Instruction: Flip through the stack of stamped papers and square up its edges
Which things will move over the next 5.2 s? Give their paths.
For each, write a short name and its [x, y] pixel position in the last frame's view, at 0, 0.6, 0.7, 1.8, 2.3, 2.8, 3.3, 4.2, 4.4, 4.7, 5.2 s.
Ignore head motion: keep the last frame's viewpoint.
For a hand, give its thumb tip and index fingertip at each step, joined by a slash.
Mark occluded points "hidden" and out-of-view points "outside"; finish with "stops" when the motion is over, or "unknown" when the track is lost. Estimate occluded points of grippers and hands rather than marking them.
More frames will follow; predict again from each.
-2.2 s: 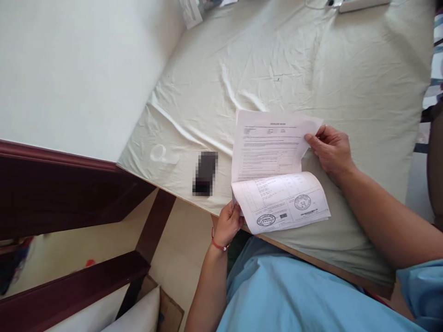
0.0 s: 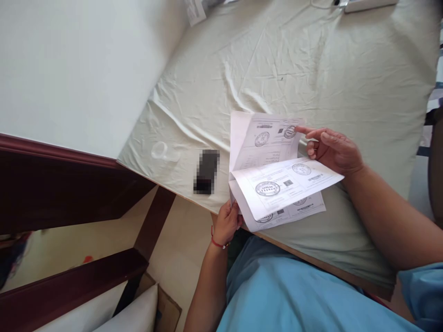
stack of stamped white papers: [277, 172] [276, 174] [276, 174] [277, 173] [278, 174] [273, 172] [272, 172] [271, 168] [280, 170] [286, 167] [277, 180]
right hand: [319, 135]/[310, 137] [320, 131]/[313, 132] [322, 130]/[314, 133] [320, 132]/[307, 133] [357, 115]/[334, 137] [353, 130]/[336, 165] [348, 134]/[322, 157] [312, 139]/[295, 144] [306, 144]/[301, 148] [303, 147]/[302, 144] [294, 160]/[290, 163]

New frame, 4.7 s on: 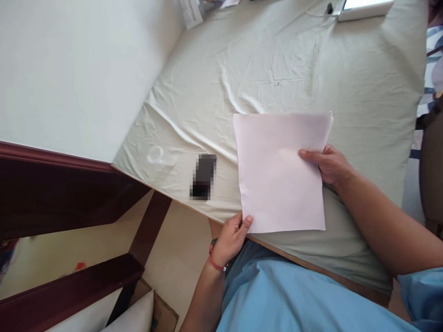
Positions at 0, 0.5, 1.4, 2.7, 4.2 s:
stack of stamped white papers: [282, 172] [274, 185] [277, 198] [270, 205] [280, 205]
left hand: [253, 215]/[254, 226] [246, 173]/[248, 171] [259, 173]/[265, 183] [244, 173]/[253, 180] [250, 173]/[252, 187]
right hand: [299, 152]/[298, 149] [290, 166]/[287, 167] [278, 144]/[267, 141] [294, 149]/[301, 158] [266, 147]/[265, 155]

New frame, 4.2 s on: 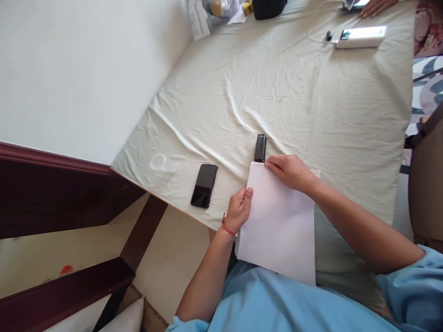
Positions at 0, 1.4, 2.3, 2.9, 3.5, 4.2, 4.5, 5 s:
stack of stamped white papers: [279, 219] [282, 212] [267, 217] [268, 198] [260, 194] [267, 208] [274, 200] [277, 199]
left hand: [251, 187]/[252, 200] [252, 186]/[254, 194] [234, 213]/[237, 211] [237, 218]/[237, 226] [234, 211]/[237, 214] [235, 215]/[236, 211] [235, 217]/[238, 211] [235, 218]/[238, 215]
right hand: [267, 163]/[266, 170] [272, 164]/[254, 155] [285, 167]/[287, 167] [299, 158]/[298, 161] [300, 165]/[301, 162] [310, 196]/[287, 190] [315, 160]/[304, 147] [303, 161]/[310, 161]

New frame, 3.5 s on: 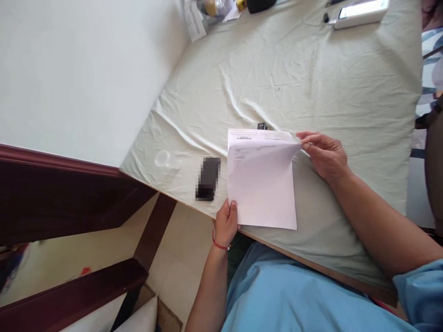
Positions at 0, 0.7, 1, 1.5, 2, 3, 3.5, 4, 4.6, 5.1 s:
stack of stamped white papers: [262, 181] [271, 193] [277, 185] [280, 185] [277, 183] [267, 180] stops
right hand: [302, 146]/[302, 143] [314, 174]/[290, 172] [317, 137]/[305, 126] [305, 142]/[312, 142] [305, 143]/[312, 138] [296, 147]/[298, 144] [295, 147]/[297, 142] [293, 148]/[294, 142] stops

